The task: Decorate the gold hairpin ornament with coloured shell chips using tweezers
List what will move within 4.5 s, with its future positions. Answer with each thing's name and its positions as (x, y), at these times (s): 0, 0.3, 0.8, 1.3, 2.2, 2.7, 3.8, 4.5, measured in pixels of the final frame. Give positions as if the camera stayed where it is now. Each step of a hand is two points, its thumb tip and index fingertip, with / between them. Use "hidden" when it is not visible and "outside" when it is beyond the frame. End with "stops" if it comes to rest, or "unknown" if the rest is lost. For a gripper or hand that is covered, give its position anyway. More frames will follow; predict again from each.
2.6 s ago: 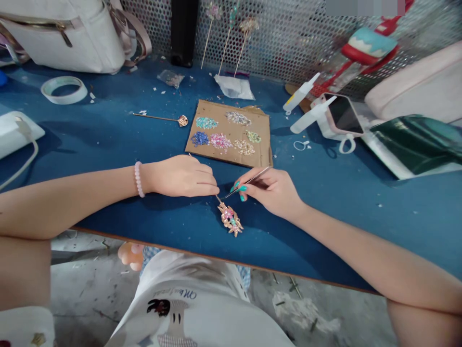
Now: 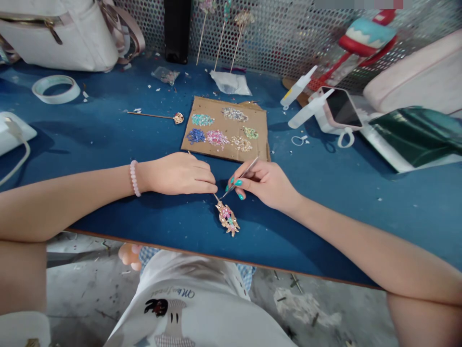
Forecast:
gold hairpin with decorated floral head: (226, 216) (226, 216) (226, 216) (227, 216) (228, 216) (235, 213) stops

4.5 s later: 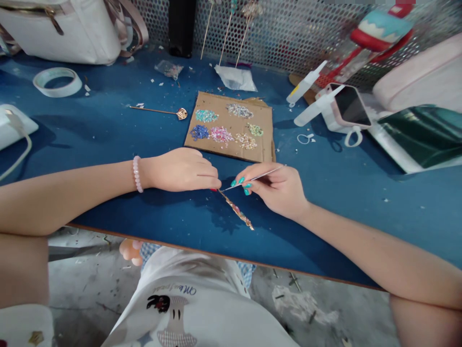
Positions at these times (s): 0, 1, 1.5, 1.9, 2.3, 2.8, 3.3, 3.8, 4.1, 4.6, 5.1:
gold hairpin with decorated floral head: (237, 210) (234, 211) (228, 212) (228, 212) (227, 211) (228, 213) (228, 206) (229, 181) (227, 164) stops
metal tweezers: (251, 179) (252, 176) (252, 170) (250, 166) (253, 162) (249, 166) (255, 164) (280, 143) (281, 134) (283, 137) (288, 139)
left hand: (206, 191)/(215, 185) (206, 193)/(216, 186) (213, 192)/(214, 180) (215, 185)/(218, 174) (212, 179)/(214, 170) (216, 177)/(214, 177) (208, 176)/(212, 180) (202, 165)/(200, 173) (198, 156)/(200, 161) (202, 152)/(207, 161) (199, 153)/(206, 163)
right hand: (240, 182)/(241, 186) (240, 180)/(239, 182) (243, 177)/(240, 174) (241, 172)/(238, 167) (245, 165)/(242, 163) (240, 170)/(239, 169) (245, 169)/(243, 171) (269, 145)/(267, 149) (267, 137)/(269, 139) (269, 141)/(267, 141) (271, 146)/(269, 141)

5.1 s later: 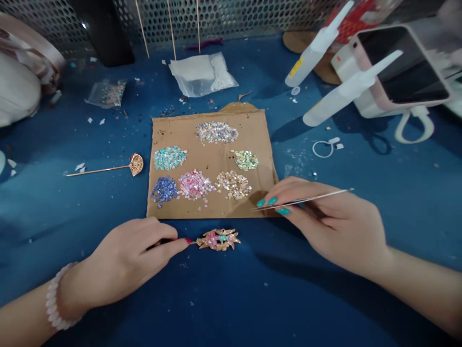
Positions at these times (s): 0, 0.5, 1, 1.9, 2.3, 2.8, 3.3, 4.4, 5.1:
metal tweezers: (302, 200) (287, 199) (300, 138) (306, 142) (306, 143) (307, 145) (316, 186) (301, 224) (300, 219)
right hand: (274, 204)/(270, 208) (272, 201)/(264, 206) (280, 149)/(273, 145) (280, 151)/(273, 150) (279, 152)/(272, 150) (279, 154)/(273, 152) (282, 189)/(271, 194) (271, 218)/(261, 224) unknown

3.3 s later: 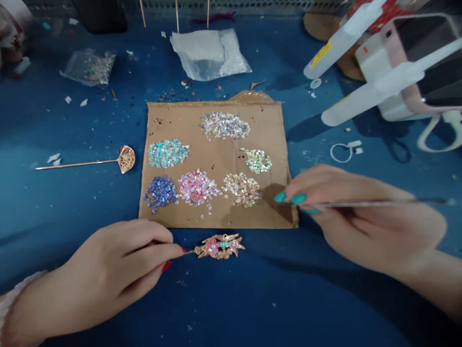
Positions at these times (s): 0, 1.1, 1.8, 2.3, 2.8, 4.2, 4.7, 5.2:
metal tweezers: (357, 202) (333, 248) (332, 242) (331, 238) (328, 235) (320, 243) (312, 246) hidden
small green shell chip: hidden (247, 219) (246, 219) (246, 219) (245, 221) (237, 223) (234, 224) hidden
right hand: (302, 200)/(297, 208) (287, 233)/(279, 242) unknown

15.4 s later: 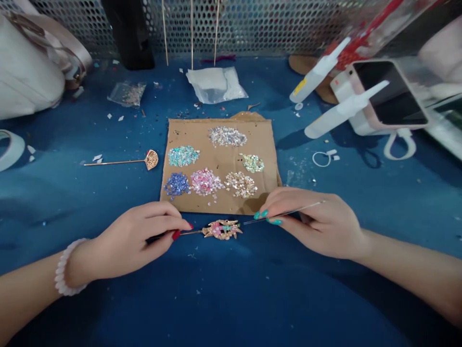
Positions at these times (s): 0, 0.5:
metal tweezers: (285, 213) (287, 229)
right hand: (271, 214)/(266, 222) (272, 226)/(264, 235)

